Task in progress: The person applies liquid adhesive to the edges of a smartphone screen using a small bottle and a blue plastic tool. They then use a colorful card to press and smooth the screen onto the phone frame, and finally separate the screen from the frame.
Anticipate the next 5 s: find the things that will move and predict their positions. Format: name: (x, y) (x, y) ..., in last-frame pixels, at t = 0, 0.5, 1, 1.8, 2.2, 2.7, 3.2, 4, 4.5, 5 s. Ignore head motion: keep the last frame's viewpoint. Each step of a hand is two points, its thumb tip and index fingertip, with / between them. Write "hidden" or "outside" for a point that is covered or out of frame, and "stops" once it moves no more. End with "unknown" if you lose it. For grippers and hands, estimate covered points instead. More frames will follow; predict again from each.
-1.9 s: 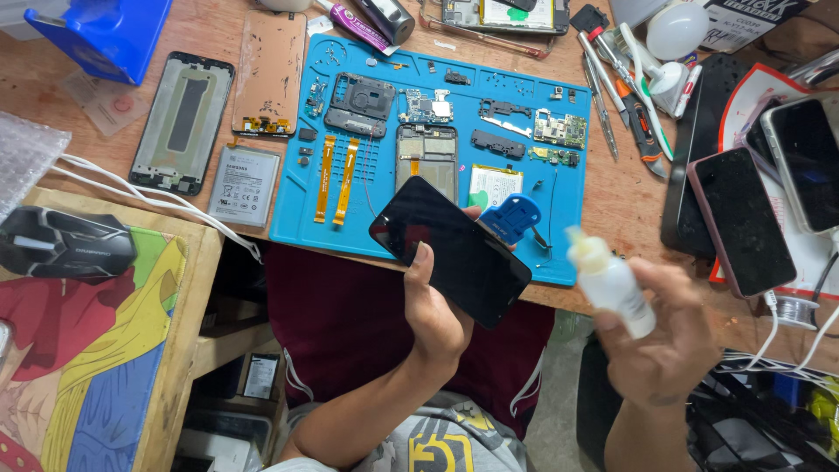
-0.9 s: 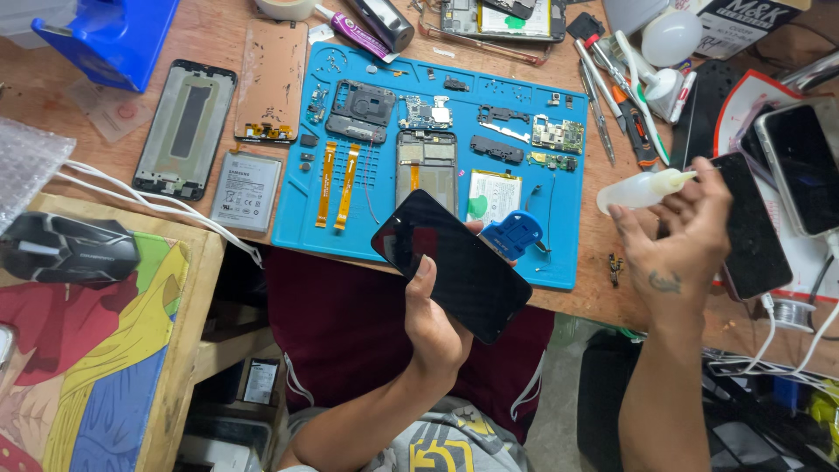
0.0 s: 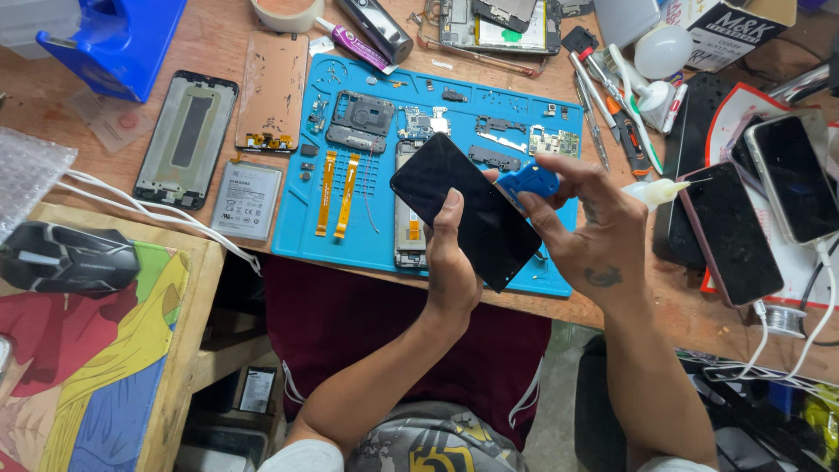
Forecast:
black smartphone: (468, 212) (463, 213) (458, 221) (461, 230) (462, 232) (457, 234) (455, 239) (455, 246) stops
blue plastic pry tool: (528, 184) (522, 200) (528, 207) (526, 214) (529, 213) (524, 219) (524, 225) (521, 238) (522, 253) (522, 261)
left hand: (453, 193)/(490, 173) (463, 193)/(496, 186) (449, 201)/(492, 198) (456, 215)/(479, 210) (441, 216)/(495, 208) (427, 219)/(493, 206) (414, 221)/(476, 198) (433, 235)/(479, 207) (412, 232)/(469, 211) (405, 218)/(452, 199)
right hand: (523, 201)/(548, 159) (517, 216)/(537, 193) (526, 219)/(540, 189) (517, 228)/(544, 202) (523, 224)/(542, 192) (530, 218)/(537, 186) (534, 220)/(531, 195) (514, 238)/(534, 214) (527, 253)/(532, 229) (526, 270)/(531, 241)

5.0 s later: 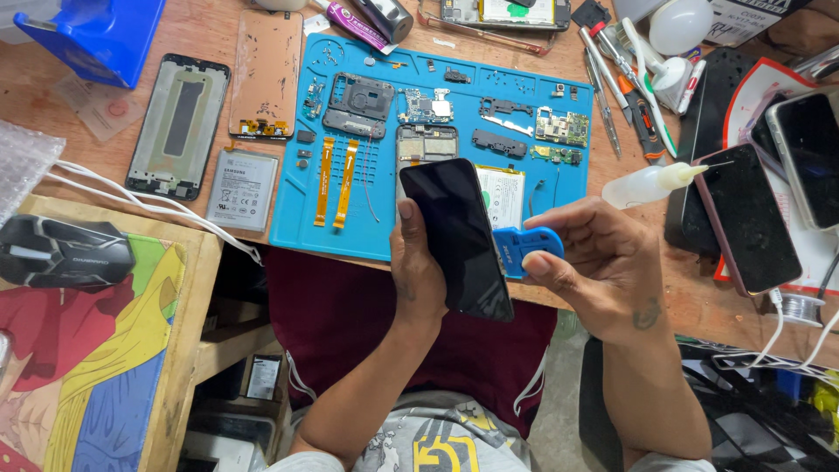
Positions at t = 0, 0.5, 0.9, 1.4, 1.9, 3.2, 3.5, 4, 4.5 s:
black smartphone: (458, 237) (466, 238) (471, 235) (470, 231) (465, 226) (452, 231) (453, 230) (452, 231) (461, 211)
blue plastic pry tool: (527, 249) (533, 254) (536, 252) (543, 251) (538, 237) (514, 226) (516, 225) (517, 225) (528, 210)
left hand: (402, 205)/(451, 183) (433, 202)/(426, 180) (439, 200)/(433, 179) (433, 200)/(422, 177) (433, 198)/(435, 171) (459, 209)/(470, 215) (464, 215)/(473, 220) (473, 216)/(474, 212) (463, 202)/(467, 201)
right hand: (531, 259)/(536, 227) (534, 272)/(542, 231) (536, 274)/(550, 225) (533, 252)/(558, 222) (537, 242)/(547, 214) (528, 218)/(517, 203) (529, 218)/(517, 202) (532, 220)/(518, 198) (535, 208)/(526, 190)

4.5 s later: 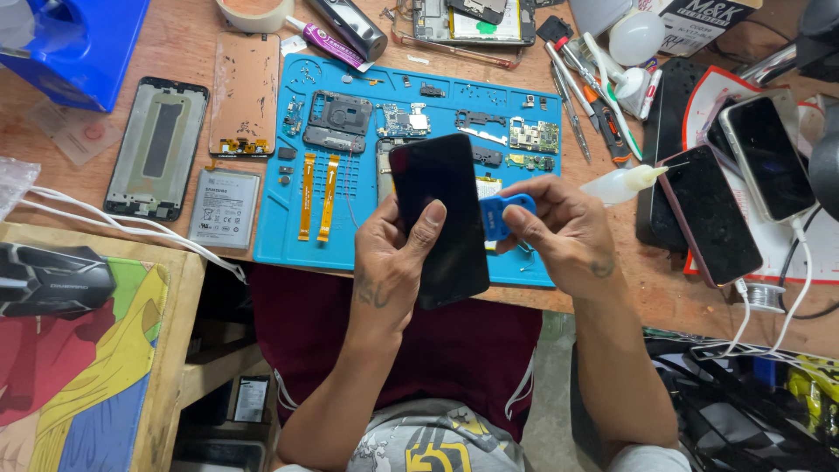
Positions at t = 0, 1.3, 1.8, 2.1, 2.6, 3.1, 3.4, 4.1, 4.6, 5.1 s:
black smartphone: (439, 219) (439, 216) (440, 201) (439, 204) (472, 204) (476, 208) (475, 210) (443, 199) (439, 201) (431, 204)
blue plastic pry tool: (503, 215) (506, 220) (504, 205) (505, 208) (526, 215) (519, 216) (507, 229) (520, 221) (515, 219) (504, 222)
left hand: (440, 210)/(445, 209) (405, 198)/(425, 234) (404, 185)/(419, 226) (403, 171)/(417, 215) (480, 218)/(441, 160) (498, 265)/(446, 171) (497, 270)/(455, 169) (495, 250)/(387, 160) (494, 249)/(377, 163) (485, 242)/(364, 168)
right hand: (510, 213)/(501, 196) (511, 218)/(507, 200) (509, 201)/(501, 181) (506, 205)/(499, 183) (512, 222)/(525, 187) (502, 228)/(514, 190) (501, 232)/(505, 198) (503, 223)/(525, 191) (496, 222)/(513, 192) (487, 227)/(502, 200)

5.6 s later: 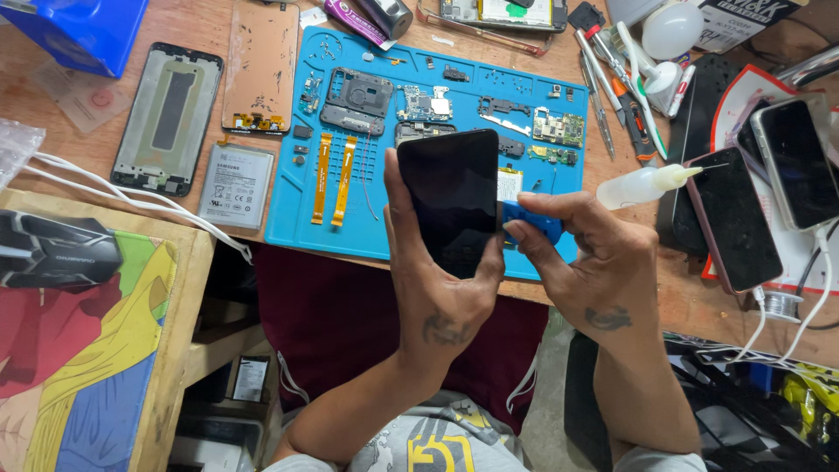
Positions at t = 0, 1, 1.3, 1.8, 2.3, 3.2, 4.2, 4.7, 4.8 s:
black smartphone: (452, 199) (450, 206) (446, 205) (439, 211) (449, 223) (438, 224) (445, 223) (444, 214) (444, 213)
blue plastic pry tool: (530, 220) (526, 236) (521, 231) (521, 242) (525, 254) (514, 255) (516, 252) (513, 264) (514, 263)
left hand: (504, 241)/(382, 155) (497, 238)/(445, 193) (491, 236)/(446, 206) (480, 223)/(444, 203) (471, 221)/(462, 200) (469, 223)/(452, 209) (483, 230)/(457, 204) (487, 252)/(465, 212) (486, 259)/(464, 205)
right hand: (508, 228)/(526, 199) (507, 235)/(527, 213) (502, 231)/(520, 211) (502, 241)/(516, 219) (502, 258)/(513, 225) (494, 263)/(514, 237) (494, 261)/(499, 239) (491, 296)/(498, 246) (493, 296)/(500, 247)

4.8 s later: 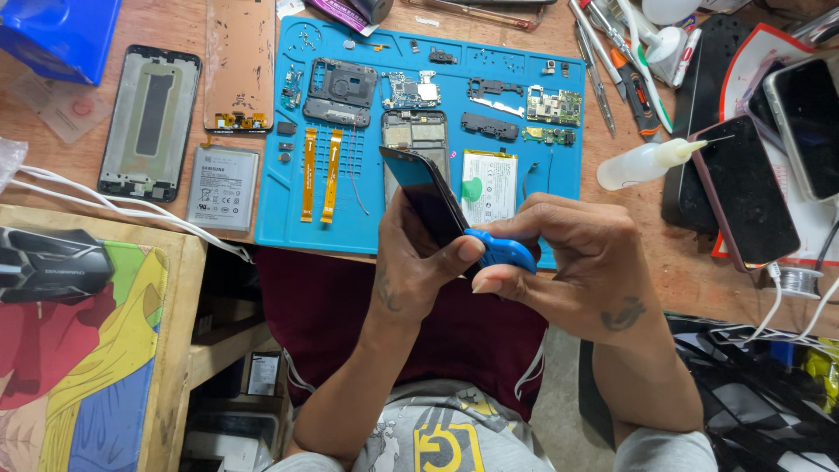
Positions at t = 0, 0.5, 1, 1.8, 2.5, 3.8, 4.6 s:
black smartphone: (429, 203) (418, 191) (410, 184) (369, 163) (350, 167) (341, 175) (371, 179)
blue plastic pry tool: (501, 252) (498, 213) (489, 206) (446, 176) (424, 175) (422, 169) (467, 177)
colorful thin card: hidden hidden hidden hidden hidden (671, 228) (543, 311)
left hand: (471, 249)/(451, 193) (476, 210)/(434, 183) (468, 198)/(425, 184) (426, 172)/(389, 152) (404, 172)/(372, 162) (402, 169)/(362, 168) (452, 177)/(390, 177)
right hand: (479, 287)/(486, 235) (483, 240)/(493, 194) (480, 232)/(485, 210) (695, 37)/(699, 20) (674, 18)/(682, 3) (545, 241)/(564, 223) (490, 242)/(508, 230)

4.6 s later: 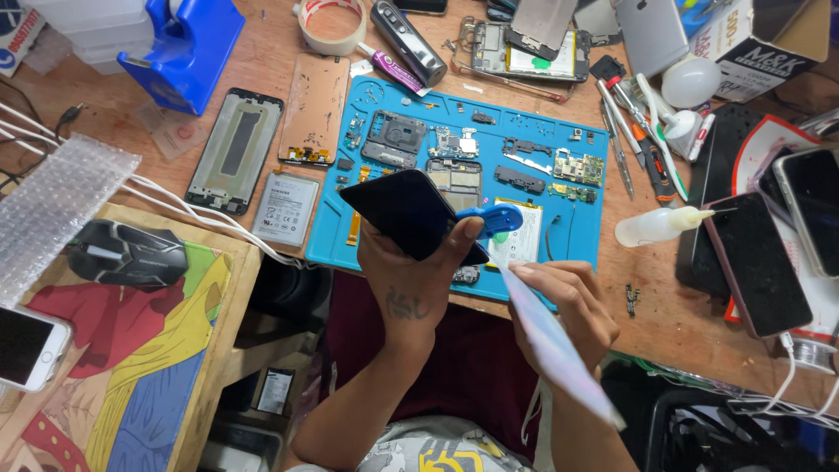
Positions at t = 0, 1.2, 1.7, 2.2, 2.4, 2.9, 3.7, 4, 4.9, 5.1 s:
black smartphone: (412, 215) (412, 231) (422, 232) (431, 216) (444, 195) (459, 191) (485, 171) (466, 164) (458, 173) (464, 177)
blue plastic pry tool: (492, 220) (495, 258) (503, 255) (508, 232) (518, 216) (537, 212) (532, 174) (577, 170) (676, 162) (664, 161)
colorful thin card: (553, 344) (486, 376) (489, 382) (527, 357) (610, 266) (611, 243) (603, 177) (586, 155) (556, 162) (550, 174)
left hand: (479, 219)/(427, 215) (479, 257)/(430, 224) (489, 255)/(443, 231) (493, 229)/(441, 208) (505, 212)/(459, 195) (525, 208)/(476, 184) (484, 163)/(485, 150) (457, 153)/(463, 149) (445, 164)/(452, 157) (451, 169)/(458, 157)
right hand: (508, 279)/(524, 267) (488, 306)/(512, 288) (493, 307)/(518, 286) (512, 281)/(523, 262) (516, 257)/(530, 241) (522, 258)/(538, 232) (688, 188)/(613, 134) (721, 204)/(601, 172) (685, 157)/(696, 139) (677, 161)/(689, 137)

